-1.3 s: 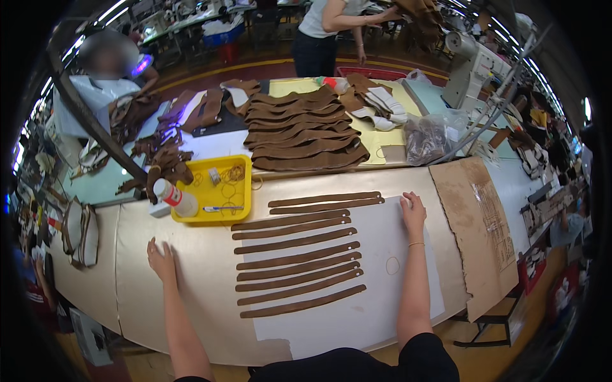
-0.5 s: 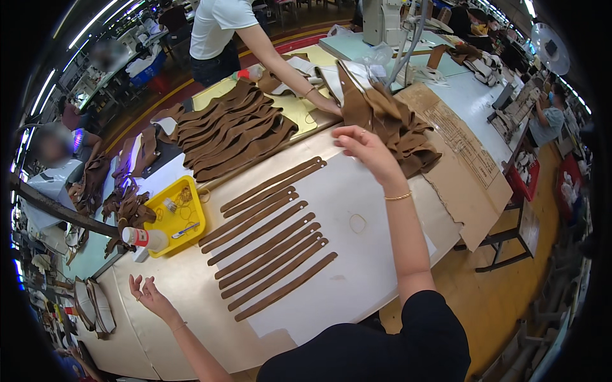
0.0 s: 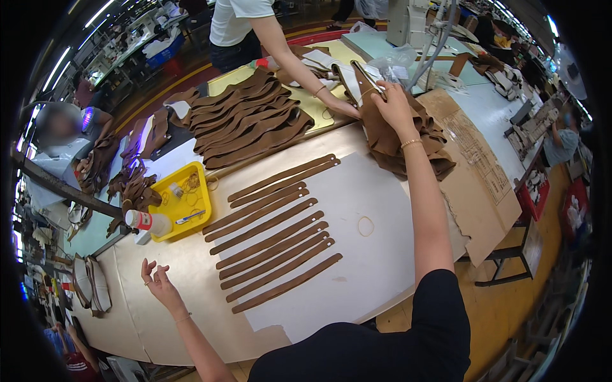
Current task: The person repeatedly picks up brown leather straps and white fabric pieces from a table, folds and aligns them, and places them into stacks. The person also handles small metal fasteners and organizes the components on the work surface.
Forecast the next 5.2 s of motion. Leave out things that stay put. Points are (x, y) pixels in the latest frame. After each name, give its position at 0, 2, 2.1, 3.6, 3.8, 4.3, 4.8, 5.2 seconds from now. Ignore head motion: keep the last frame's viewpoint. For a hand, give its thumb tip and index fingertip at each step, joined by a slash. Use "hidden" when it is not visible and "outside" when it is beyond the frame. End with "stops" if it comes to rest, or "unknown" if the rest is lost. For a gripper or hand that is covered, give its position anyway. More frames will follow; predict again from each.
bundle of brown and white leather pieces: (404, 129) (404, 129) (404, 129) (405, 133) (403, 125) (450, 136) (503, 152) (414, 218)
crumpled white scrap: hidden (476, 292) (460, 296) hidden hidden hidden hidden hidden
thin rubber band: hidden hidden hidden hidden hidden (462, 132) (401, 178) (298, 243)
left hand: (159, 267)/(145, 258) (181, 242)/(176, 227) (187, 238)/(182, 224) (171, 293)/(162, 283) (167, 298)/(159, 289) (167, 282)/(159, 272) (209, 238)/(197, 212) (315, 284)/(300, 175)
right hand: (374, 94)/(380, 83) (482, 283)/(485, 279) (466, 292)/(469, 289) (348, 113)/(355, 76) (362, 99)/(378, 72) (477, 126)/(469, 121) (566, 145)/(554, 128) (471, 150)/(436, 121)

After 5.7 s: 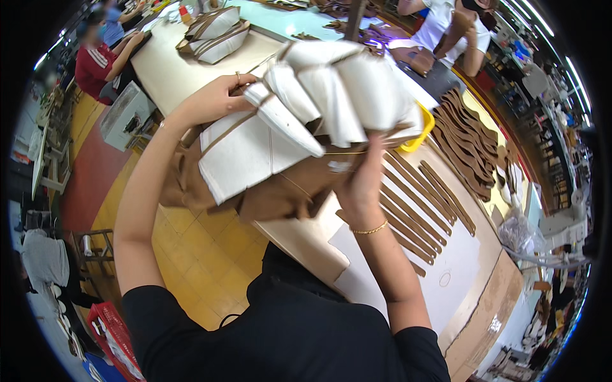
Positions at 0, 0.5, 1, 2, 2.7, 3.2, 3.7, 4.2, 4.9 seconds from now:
bundle of brown and white leather pieces: (301, 134) (260, 138) (250, 138) (273, 129) (271, 125) (265, 132) (240, 147) stops
thin rubber band: (339, 153) (292, 142) (283, 143) (351, 147) (349, 141) (330, 105) hidden hidden hidden
brown leather loop with white lining: (253, 138) (247, 131) (239, 134) (245, 129) (247, 129) (239, 139) (239, 139) (235, 143) (202, 139)
left hand: (255, 108)/(259, 89) (264, 139)/(260, 129) (277, 149)/(273, 119) (285, 142)/(265, 94) (291, 132)/(314, 111) (301, 161)/(319, 144) (257, 127)/(237, 118) (261, 131)/(245, 130) (176, 129)/(167, 107)
right hand: (373, 134)/(363, 121) (301, 161)/(300, 155) (281, 150)/(286, 150) (357, 128)/(359, 138) (353, 133)/(355, 144) (324, 77)/(320, 87) (310, 112)/(308, 106) (332, 160)/(329, 154) (310, 196)/(307, 174)

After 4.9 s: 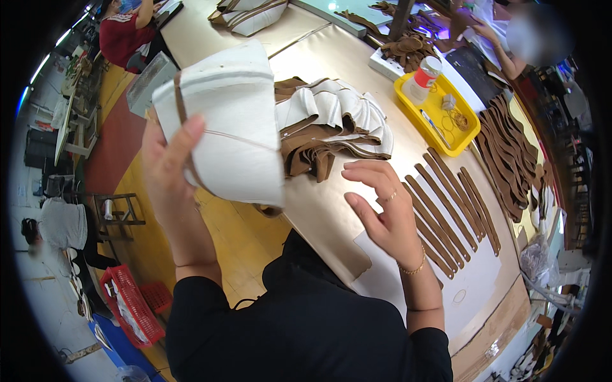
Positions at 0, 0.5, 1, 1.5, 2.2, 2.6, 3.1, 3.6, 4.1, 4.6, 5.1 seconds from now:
brown leather loop with white lining: (225, 129) (384, 200) (412, 231) (502, 239) (540, 276) (531, 270) (533, 274) (524, 312) (475, 311) (475, 306) (490, 320)
left hand: (195, 114)/(189, 84) (361, 255)/(346, 181) (345, 151)/(337, 139) (408, 129)/(414, 75) (506, 269)/(524, 193) (505, 300)/(550, 236) (510, 296)/(556, 242) (496, 265)/(524, 268) (494, 274)/(487, 271) (474, 278)/(476, 270) (492, 280)/(494, 271)
right hand: (346, 200)/(346, 176) (407, 195)/(414, 165) (448, 190)/(434, 184) (544, 180)/(554, 145) (549, 248)/(560, 239) (545, 251)/(554, 239) (547, 264)/(557, 254) (534, 337)/(541, 332) (493, 317)/(491, 315) (478, 326)/(481, 324) (488, 359)/(490, 353)

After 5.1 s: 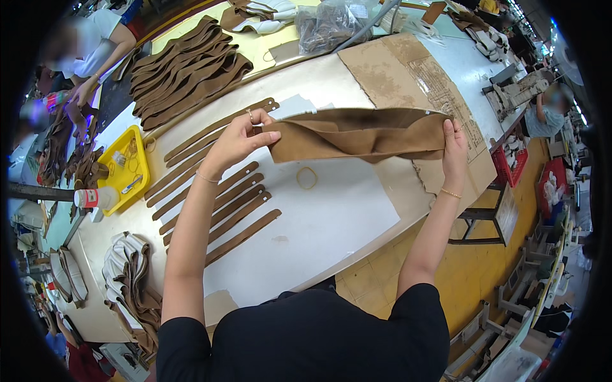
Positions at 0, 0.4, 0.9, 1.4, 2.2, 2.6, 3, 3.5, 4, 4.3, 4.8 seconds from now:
brown leather loop with white lining: (356, 136) (348, 157) (348, 158) (342, 149) (341, 156) (335, 165) (335, 163) (353, 147) (347, 137) (354, 124) (341, 160)
left hand: (281, 138)/(270, 133) (285, 151)/(286, 140) (310, 167)/(303, 158) (295, 125)/(294, 127) (305, 152)/(297, 148) (296, 164)/(292, 146) (302, 162)/(296, 136) (301, 162)/(304, 130) (275, 132)/(276, 109) (293, 105)/(301, 94) (269, 135)/(295, 157)
right hand: (447, 121)/(438, 115) (413, 141)/(418, 132) (393, 162)/(394, 159) (395, 134)/(399, 132) (387, 158)/(385, 133) (397, 164)/(385, 143) (395, 162)/(386, 142) (416, 152)/(414, 131) (416, 135)/(418, 126) (426, 130)/(426, 119) (413, 146)/(402, 139)

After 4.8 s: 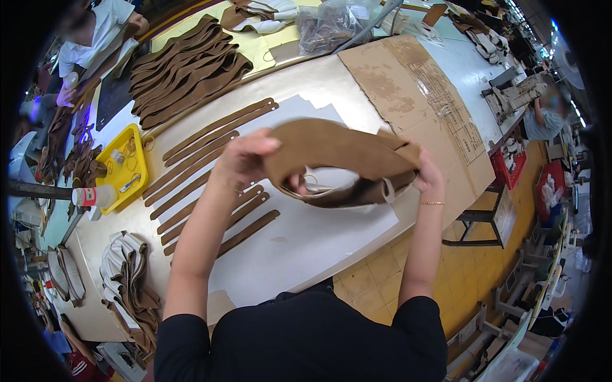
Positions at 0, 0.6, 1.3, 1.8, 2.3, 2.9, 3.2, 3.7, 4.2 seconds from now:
brown leather loop with white lining: (339, 160) (358, 158) (347, 157) (349, 157) (344, 153) (360, 191) (362, 182) (347, 192) (357, 198)
left hand: (268, 136)/(294, 157) (252, 105)/(278, 108) (277, 138)/(278, 130) (306, 176)/(298, 154) (284, 157)/(270, 153) (293, 178)/(290, 172) (295, 171)/(279, 177) (296, 186)/(274, 189) (287, 209)/(278, 202)
right hand: (412, 147)/(401, 140) (463, 149)/(450, 139) (414, 165)/(415, 162) (389, 167)/(395, 150) (413, 156)/(416, 158) (470, 148)/(463, 162) (471, 146)/(464, 158) (410, 183)/(420, 184) (424, 214)/(438, 206)

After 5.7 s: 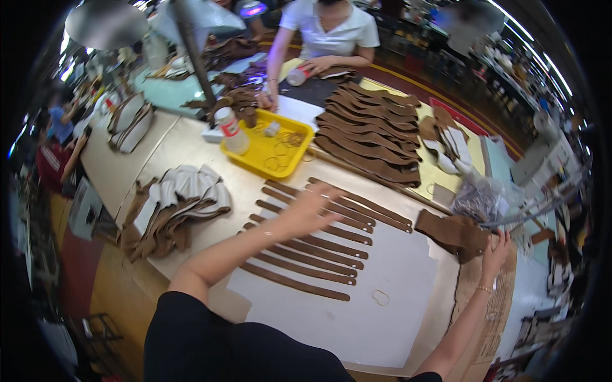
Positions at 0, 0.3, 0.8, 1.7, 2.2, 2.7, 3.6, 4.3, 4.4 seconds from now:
brown leather loop with white lining: (454, 234) (451, 234) (444, 244) stops
brown leather loop with white lining: (148, 212) (134, 221) (137, 217) (101, 217) (66, 201) (139, 168) (132, 115) (148, 205) (145, 217)
left hand: (335, 216)/(340, 193) (161, 199)/(155, 189) (165, 209)/(157, 183) (110, 192)/(112, 168) (48, 153)/(62, 112) unknown
right hand: (490, 236)/(498, 229) (481, 217)/(487, 208) (380, 193)/(378, 180) (280, 210)/(275, 200) (164, 203)/(175, 155) (269, 139)/(270, 131) (286, 111)/(285, 87) (259, 146)/(262, 157) (244, 148)/(246, 165)

